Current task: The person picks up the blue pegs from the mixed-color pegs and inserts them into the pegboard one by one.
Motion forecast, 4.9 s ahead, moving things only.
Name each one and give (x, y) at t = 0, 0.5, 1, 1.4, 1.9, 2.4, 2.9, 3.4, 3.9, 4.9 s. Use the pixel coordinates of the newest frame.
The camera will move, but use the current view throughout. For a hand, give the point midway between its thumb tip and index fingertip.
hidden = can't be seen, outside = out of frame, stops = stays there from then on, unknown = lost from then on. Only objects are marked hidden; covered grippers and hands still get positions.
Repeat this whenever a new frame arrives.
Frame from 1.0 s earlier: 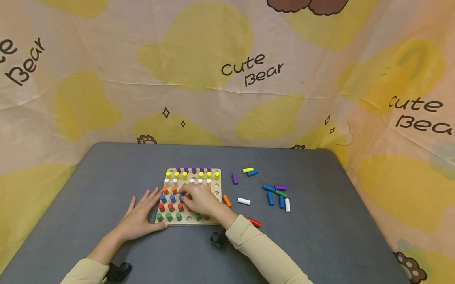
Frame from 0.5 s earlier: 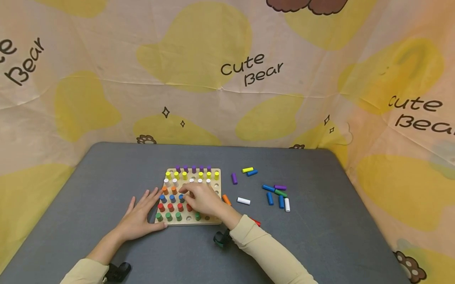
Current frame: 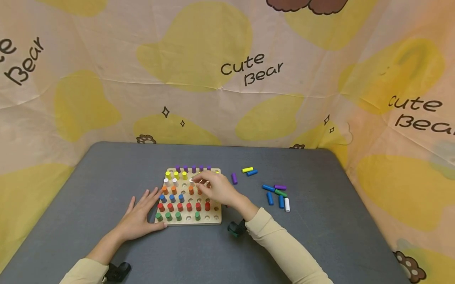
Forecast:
right hand: (192, 184) (212, 174) (231, 167) (240, 168) (247, 171) (248, 174) (247, 175) (247, 177) (248, 176) (238, 173)

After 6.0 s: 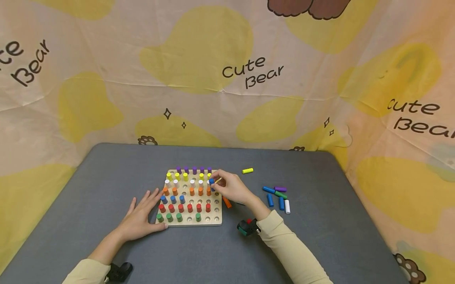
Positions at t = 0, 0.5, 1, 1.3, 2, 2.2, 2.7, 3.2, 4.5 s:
blue peg: (212, 181) (202, 187) (194, 193) (192, 195) (191, 196) stops
right hand: (208, 183) (197, 189) (190, 193) (188, 196) (186, 197) (186, 197) (187, 198) (187, 198) (205, 192)

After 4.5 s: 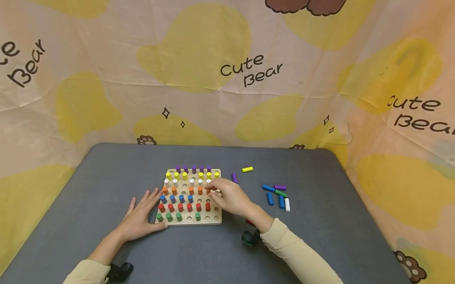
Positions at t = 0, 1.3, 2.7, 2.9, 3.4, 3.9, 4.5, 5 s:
blue peg: (270, 199) hidden (264, 196) (263, 196) (261, 197) (261, 197) (257, 193) (247, 188)
right hand: (204, 192) (254, 188) (262, 197) (261, 197) (258, 197) (257, 198) (252, 194) (243, 189)

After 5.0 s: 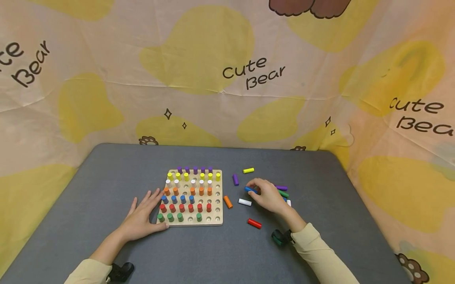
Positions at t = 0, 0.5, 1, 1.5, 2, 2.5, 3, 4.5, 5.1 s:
blue peg: (249, 189) (240, 188) (230, 189) (221, 190) (212, 193) (204, 195) (201, 197) stops
right hand: (245, 191) (235, 189) (225, 190) (217, 191) (207, 194) (200, 196) (197, 197) (199, 197) (211, 193)

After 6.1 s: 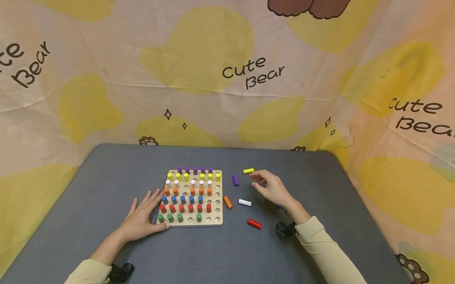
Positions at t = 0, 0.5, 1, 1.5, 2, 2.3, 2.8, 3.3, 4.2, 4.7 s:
blue peg: (269, 190) (269, 190) (268, 189) (269, 190) (269, 192) (269, 191) (261, 187) (246, 185) (222, 190) (214, 194)
right hand: (248, 181) (261, 183) (265, 187) (264, 190) (263, 192) (263, 191) (255, 188) (241, 185) (218, 192) (210, 196)

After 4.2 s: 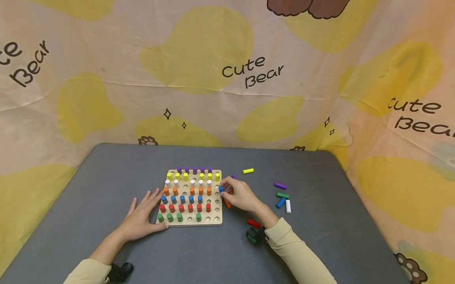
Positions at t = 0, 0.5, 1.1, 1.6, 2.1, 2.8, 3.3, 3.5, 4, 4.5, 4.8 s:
blue peg: (222, 189) (214, 193) (209, 196) stops
right hand: (218, 191) (210, 195) (206, 197) (205, 198) (206, 199) (212, 196) (233, 192) (244, 191) (262, 190) (274, 196) (277, 200)

